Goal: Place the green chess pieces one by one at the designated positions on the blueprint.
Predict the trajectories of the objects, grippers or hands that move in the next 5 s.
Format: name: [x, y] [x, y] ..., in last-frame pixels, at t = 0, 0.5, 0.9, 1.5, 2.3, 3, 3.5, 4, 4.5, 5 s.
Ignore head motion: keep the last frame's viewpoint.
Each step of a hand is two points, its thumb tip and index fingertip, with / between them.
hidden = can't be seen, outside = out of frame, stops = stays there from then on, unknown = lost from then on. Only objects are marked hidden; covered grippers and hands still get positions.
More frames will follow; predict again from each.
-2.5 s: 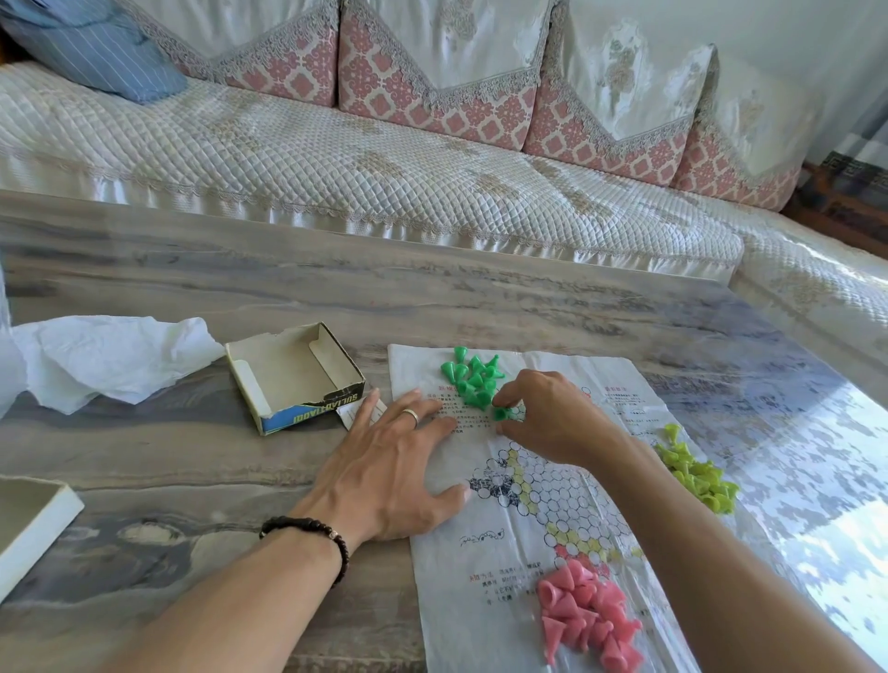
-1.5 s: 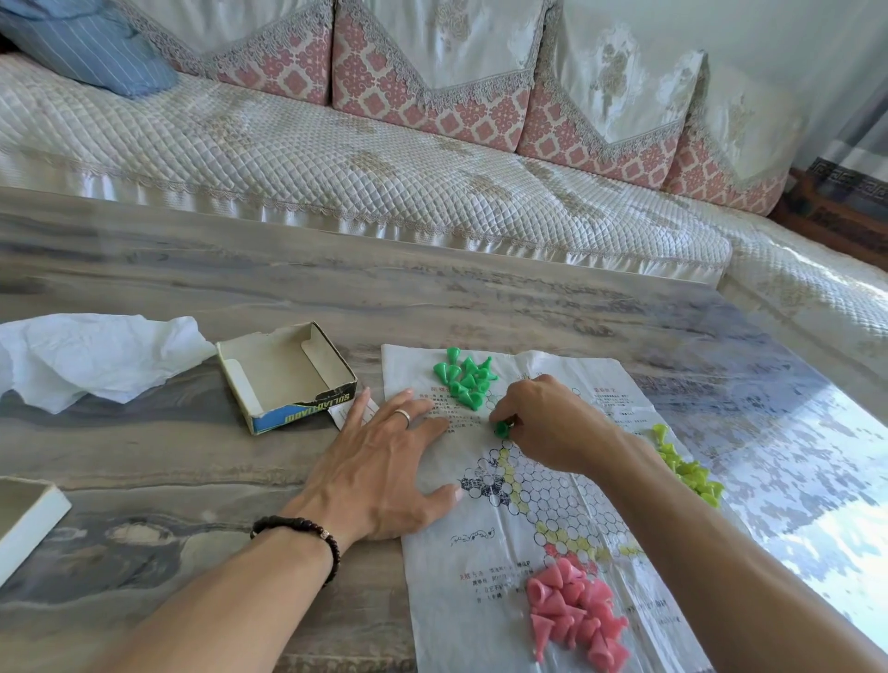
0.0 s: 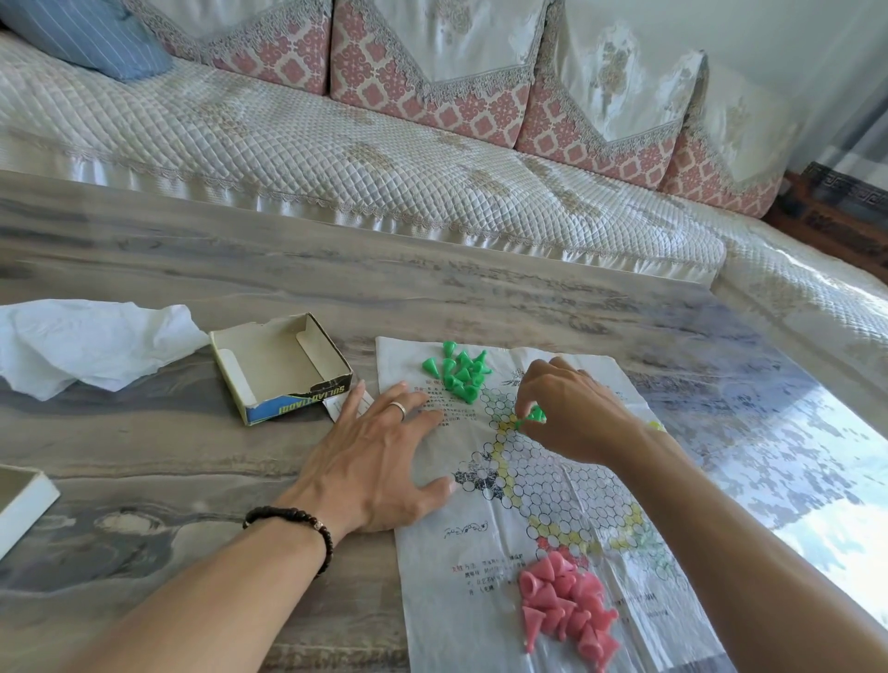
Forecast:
green cone chess piece: hidden hidden [477, 397] [520, 389] [512, 433] stops
green cone chess piece: hidden hidden hidden [458, 393] [458, 393] [456, 388] [498, 398] [500, 437] stops
right hand: [513, 419]/[508, 409] [493, 382]/[465, 386] [479, 398]/[470, 387] [544, 377]/[526, 391] [517, 416]/[502, 414] [454, 391]/[461, 389] [521, 387]/[497, 390] [501, 424]/[493, 419] [488, 424]/[487, 409] [466, 381]/[442, 375]

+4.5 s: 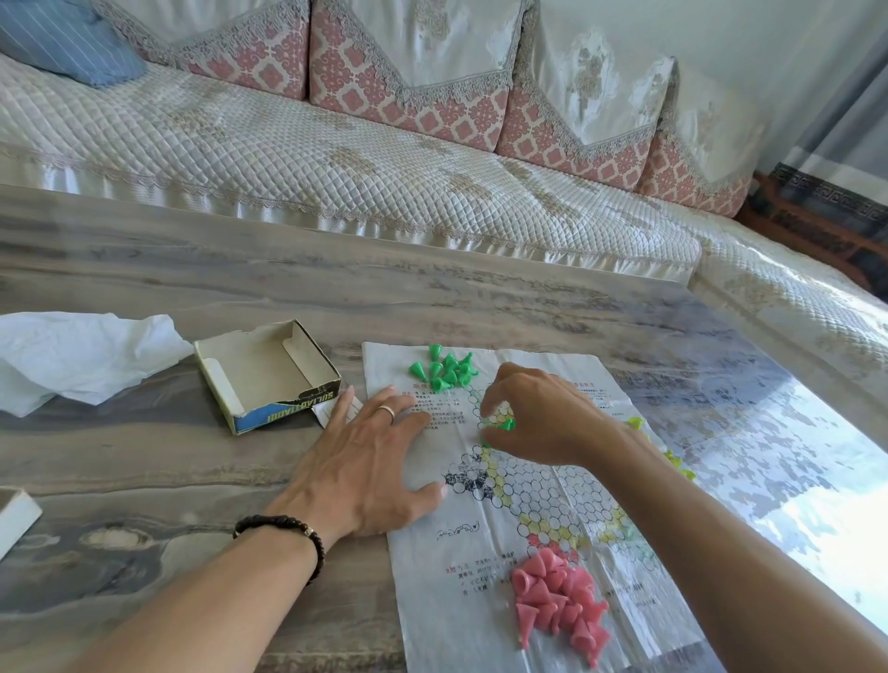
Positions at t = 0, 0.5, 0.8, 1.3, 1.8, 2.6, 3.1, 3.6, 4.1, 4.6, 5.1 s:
green cone chess piece: hidden [438, 381] [466, 364] [512, 375] [513, 400] stops
green cone chess piece: hidden hidden hidden hidden hidden hidden [460, 373] [463, 359] [505, 379] [506, 405] [503, 408]
right hand: [477, 425]/[475, 410] [454, 383]/[430, 378] [458, 371]/[456, 362] [530, 367]/[515, 374] [529, 384]/[522, 389] [484, 354]/[481, 361] [473, 373]/[450, 368] [475, 354]/[464, 353] [503, 362]/[499, 367] [498, 391]/[503, 390] [496, 397]/[501, 387]

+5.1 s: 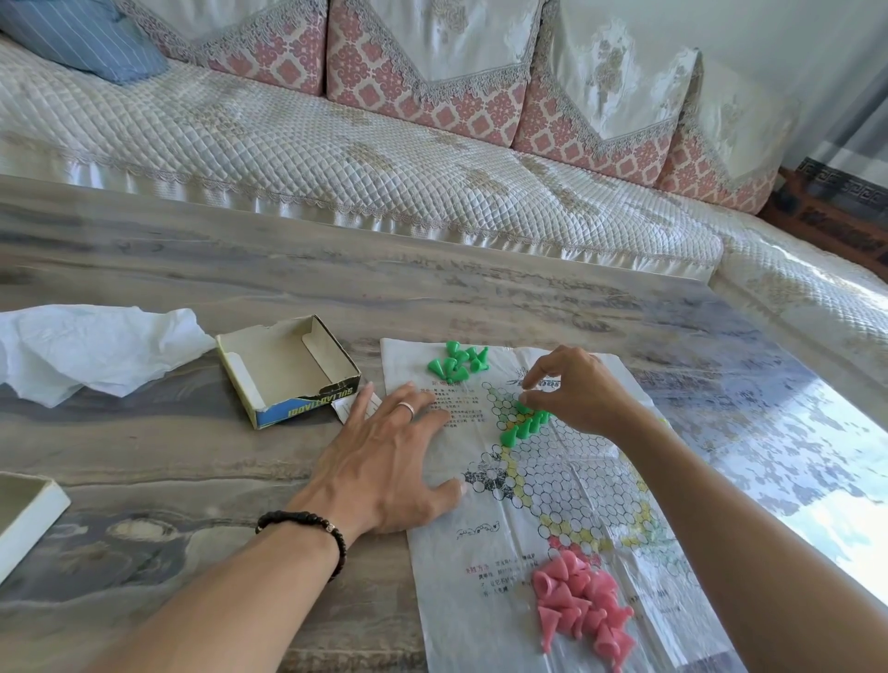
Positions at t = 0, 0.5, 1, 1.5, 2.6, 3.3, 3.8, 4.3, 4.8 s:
green cone chess piece: hidden [459, 376] [459, 380] [492, 369] [515, 414] stops
green cone chess piece: hidden hidden hidden hidden hidden [481, 370] [480, 370] [491, 380] [504, 391]
right hand: [517, 396]/[521, 385] [495, 348]/[491, 352] [475, 370]/[461, 371] [497, 354]/[485, 358] [522, 396]/[508, 400] [508, 344]/[487, 351] [493, 371]/[475, 363] [504, 353]/[496, 364] [522, 375]/[509, 384]

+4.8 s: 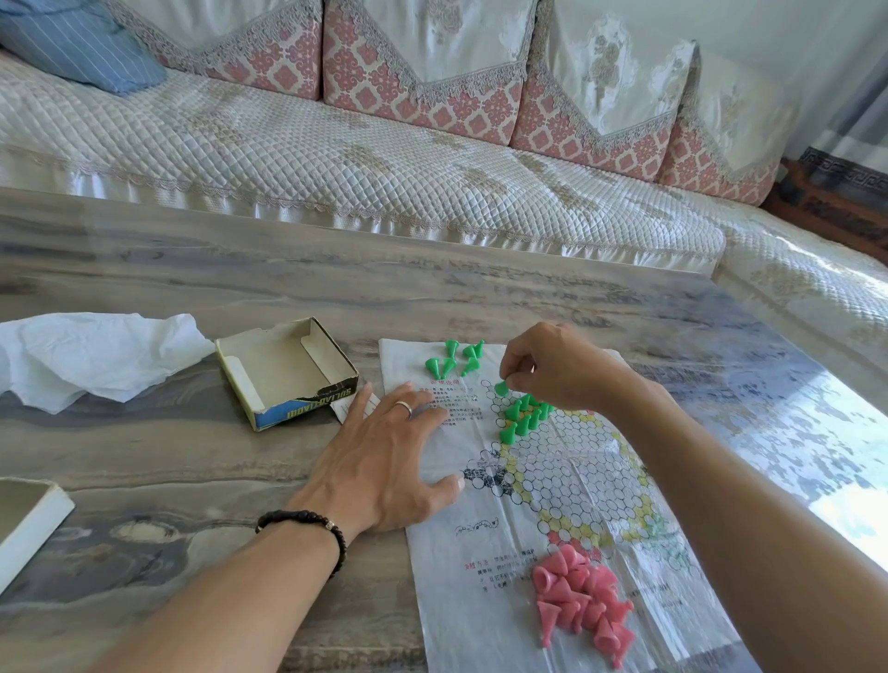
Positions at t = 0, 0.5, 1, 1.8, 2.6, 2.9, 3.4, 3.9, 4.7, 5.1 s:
green cone chess piece: [501, 389] [502, 417] stops
green cone chess piece: [470, 366] [470, 366] [470, 366] [485, 353] [521, 367] [519, 387] stops
green cone chess piece: [469, 352] [469, 352] [469, 352] [469, 352] [469, 352] [469, 352] [469, 352] [486, 357] [511, 364] [507, 378]
right hand: [519, 372]/[507, 382] [507, 401]/[497, 404] [507, 364]/[497, 362] [498, 350]/[479, 348] [543, 355]/[524, 362] [534, 366]/[519, 375] [526, 353]/[510, 359] [479, 354]/[463, 351] [520, 355]/[510, 363] [525, 362]/[507, 372]

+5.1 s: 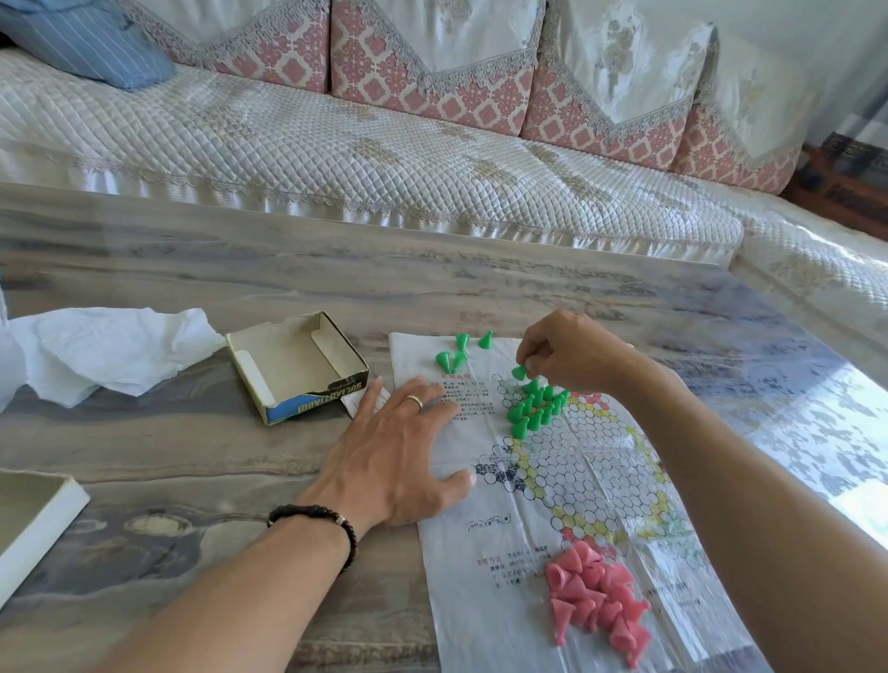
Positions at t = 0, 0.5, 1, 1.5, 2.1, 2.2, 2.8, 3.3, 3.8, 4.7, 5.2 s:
green cone chess piece: [519, 372] [520, 392] stops
green cone chess piece: [486, 340] [486, 340] [486, 340] [485, 340] [487, 347] [486, 347] [508, 391] [506, 400] stops
green cone chess piece: [458, 361] [458, 361] [458, 361] [458, 361] [458, 361] [458, 361] [458, 361] [458, 361] [458, 361] [497, 359] [520, 357]
right hand: [537, 356]/[519, 366] [530, 378]/[515, 384] [518, 369]/[509, 359] [506, 318]/[490, 320] [507, 336]/[484, 344] [512, 336]/[490, 341] [513, 375]/[505, 381] [513, 385]/[505, 389] [474, 340]/[468, 342] [507, 327]/[515, 333] [524, 351]/[519, 357]

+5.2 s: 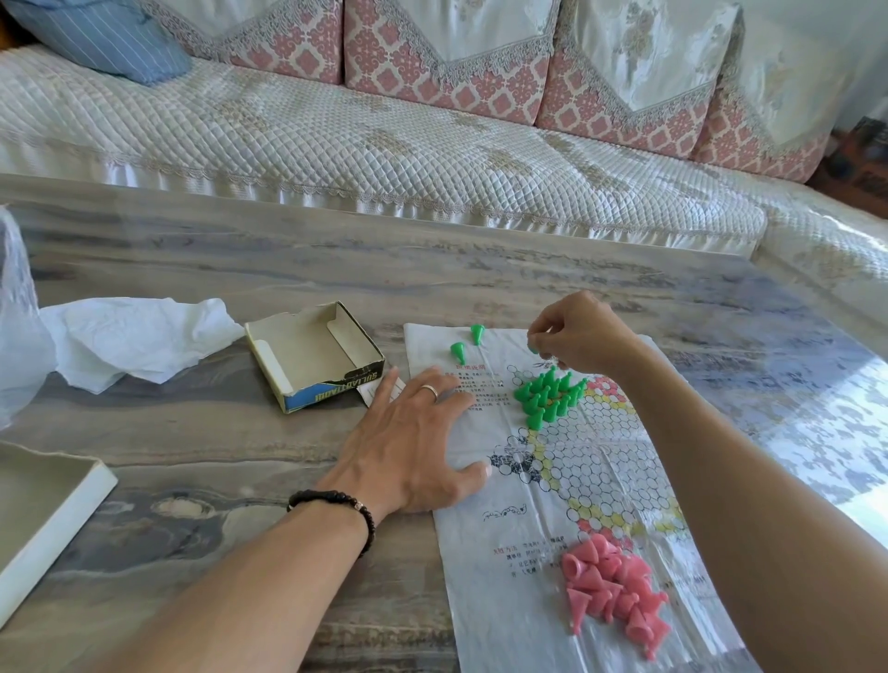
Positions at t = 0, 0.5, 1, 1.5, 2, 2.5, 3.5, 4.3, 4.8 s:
green cone chess piece: [536, 348] [533, 364] [530, 373] stops
green cone chess piece: [458, 351] [458, 351] [458, 351] [458, 351] [501, 332] [547, 311] [519, 380] stops
green cone chess piece: [477, 333] [477, 333] [477, 333] [477, 333] [477, 333] [477, 333] [477, 333] [475, 335] [520, 318]
right hand: [540, 342]/[535, 348] [540, 350]/[531, 359] [538, 357]/[527, 365] [502, 326]/[498, 330] [469, 320]/[465, 326] [533, 319]/[534, 319] [528, 358]/[517, 370] [479, 322]/[474, 330] [510, 329]/[516, 328]

